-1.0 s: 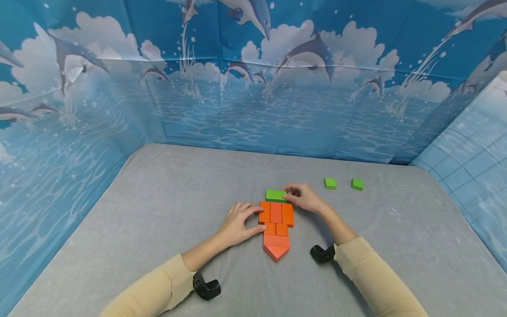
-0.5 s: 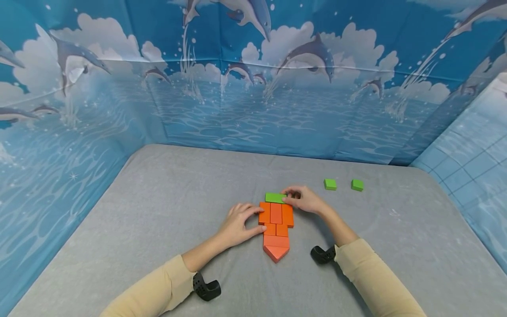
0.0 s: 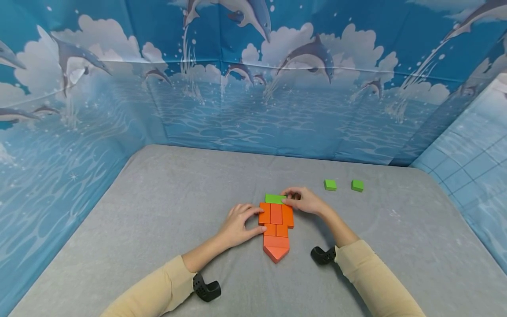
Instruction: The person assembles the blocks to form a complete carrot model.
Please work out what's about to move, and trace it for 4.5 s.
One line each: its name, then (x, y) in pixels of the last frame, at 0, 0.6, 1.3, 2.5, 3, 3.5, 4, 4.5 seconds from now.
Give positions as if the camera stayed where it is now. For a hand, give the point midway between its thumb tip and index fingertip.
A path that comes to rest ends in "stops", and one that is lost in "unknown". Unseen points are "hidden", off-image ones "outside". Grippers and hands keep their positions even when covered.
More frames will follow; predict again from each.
small green square block: (357, 185) (357, 185) (357, 185) (311, 182) (289, 190) stops
right hand: (290, 199) (347, 176) (369, 184) (321, 183) (300, 191) (300, 193) (299, 195) (323, 179)

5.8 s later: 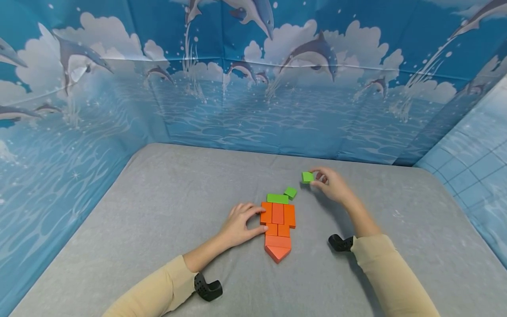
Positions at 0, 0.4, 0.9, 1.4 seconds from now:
small green square block: (307, 178) (279, 181) (267, 185) hidden
right hand: (318, 177) (289, 180) (277, 184) unknown

